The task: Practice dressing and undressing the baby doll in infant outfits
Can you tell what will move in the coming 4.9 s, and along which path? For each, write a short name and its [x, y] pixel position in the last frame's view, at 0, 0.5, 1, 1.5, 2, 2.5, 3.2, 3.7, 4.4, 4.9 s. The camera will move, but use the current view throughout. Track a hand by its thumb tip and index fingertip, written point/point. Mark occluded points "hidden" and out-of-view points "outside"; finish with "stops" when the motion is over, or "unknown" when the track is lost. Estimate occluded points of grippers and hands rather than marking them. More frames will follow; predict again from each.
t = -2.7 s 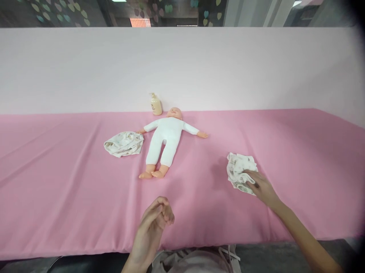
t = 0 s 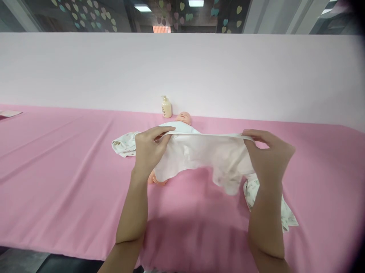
baby doll with white cloth body: [180, 129] [180, 129] [180, 129] [180, 129] [177, 125] [171, 118] [203, 157] [195, 151] [207, 148] [206, 148]
white printed baby shirt: [204, 152] [228, 229] [217, 173] [210, 164] [208, 164] [208, 164] [208, 164] [208, 164] [189, 168] [180, 161]
left hand: [168, 134]/[174, 130] [168, 185]/[168, 185] [198, 145]/[193, 146] [189, 136]/[192, 135] unknown

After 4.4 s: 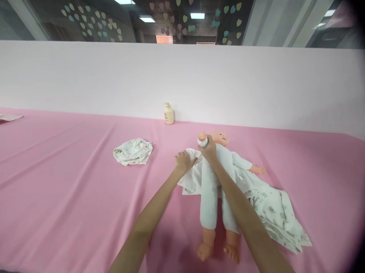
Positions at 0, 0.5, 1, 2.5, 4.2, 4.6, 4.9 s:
baby doll with white cloth body: [220, 165] [217, 164] [201, 170] [199, 172] [204, 174] [205, 180] [204, 182]
white printed baby shirt: [193, 177] [184, 171] [165, 172] [175, 172] [179, 159] [184, 159] [187, 162]
left hand: [196, 158]/[187, 154] [176, 151]/[176, 140] [158, 150]/[159, 136] [179, 145]/[177, 146] [196, 163]/[196, 149] [209, 162]/[212, 152] [222, 163]/[223, 155]
right hand: [201, 144]/[202, 137] [192, 153]/[187, 146] [172, 156]/[172, 149] [211, 147]/[212, 152] unknown

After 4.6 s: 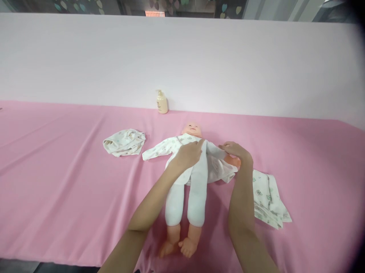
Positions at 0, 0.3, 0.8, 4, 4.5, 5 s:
baby doll with white cloth body: [194, 168] [191, 171] [190, 167] [189, 170] [191, 172] [187, 170]
white printed baby shirt: [176, 149] [179, 152] [175, 150] [180, 149] [180, 152] [182, 161]
left hand: [201, 151]/[204, 141] [214, 152]/[215, 144] [208, 141]/[203, 134] [218, 149]/[219, 147] [208, 134]/[216, 142] [204, 136]/[207, 134]
right hand: [219, 146]/[223, 151] [228, 136]/[221, 137] [207, 145]/[208, 138] [230, 143]/[227, 133] [210, 143]/[207, 131] [201, 150]/[201, 135]

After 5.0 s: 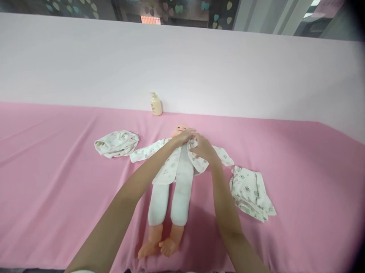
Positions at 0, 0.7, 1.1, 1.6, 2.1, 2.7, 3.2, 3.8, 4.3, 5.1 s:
white printed baby shirt: [174, 162] [175, 161] [183, 149] [178, 158] [180, 142] [158, 152] [143, 149] stops
white printed baby pants: [252, 193] [252, 193] [252, 193] [252, 193] [252, 193] [252, 193] [245, 187] [175, 197] [173, 174] [178, 175]
left hand: [195, 137]/[198, 135] [186, 138]/[189, 135] [175, 136]/[175, 131] [174, 142]/[167, 140] [183, 148]/[179, 142] [144, 138]/[144, 140] [166, 146]/[167, 143] [197, 187]/[203, 155] [163, 162]/[173, 139] [172, 140]/[172, 141]
right hand: [192, 150]/[192, 135] [182, 152]/[180, 155] [167, 163]/[165, 165] [188, 147]/[193, 152] [184, 141]/[188, 145] [215, 146]/[216, 148] [244, 195]/[245, 183] [182, 200]/[185, 182] [199, 163]/[198, 154] [199, 144]/[200, 135]

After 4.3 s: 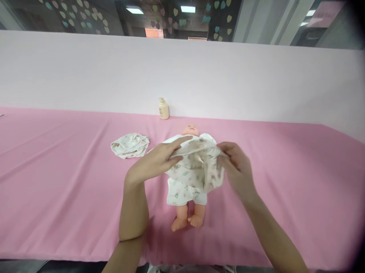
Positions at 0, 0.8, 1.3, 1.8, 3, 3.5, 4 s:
white printed baby pants: [194, 167] [193, 171] [193, 170] [200, 167] [202, 161] [198, 166] [208, 182]
left hand: [184, 156]/[193, 137] [188, 139]/[187, 140] [199, 150]/[193, 148] [199, 147]/[198, 147] [196, 147]/[200, 146] [192, 141]/[197, 142] [193, 180]/[198, 173]
right hand: [217, 157]/[216, 149] [211, 143]/[212, 135] [199, 142]/[200, 141] [200, 144]/[197, 145] [203, 144]/[199, 141] [198, 164]/[189, 150] [205, 172]/[194, 165]

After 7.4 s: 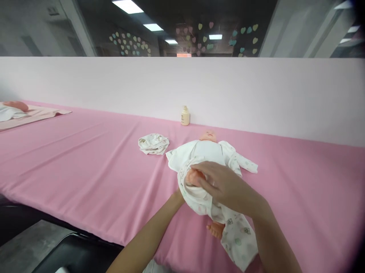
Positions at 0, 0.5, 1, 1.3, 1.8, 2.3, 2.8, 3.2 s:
baby doll with white cloth body: [207, 157] [208, 158] [208, 161] [210, 163] [215, 151] stops
white printed baby pants: [211, 204] [208, 194] [205, 188] [204, 185] [214, 207] [212, 204] [206, 201] [208, 202]
right hand: [202, 177]/[193, 176] [196, 186]/[189, 187] [180, 214]/[176, 203] [182, 231]/[173, 211] [208, 166]/[201, 163] [200, 165]/[200, 165] [200, 164]/[197, 169] unknown

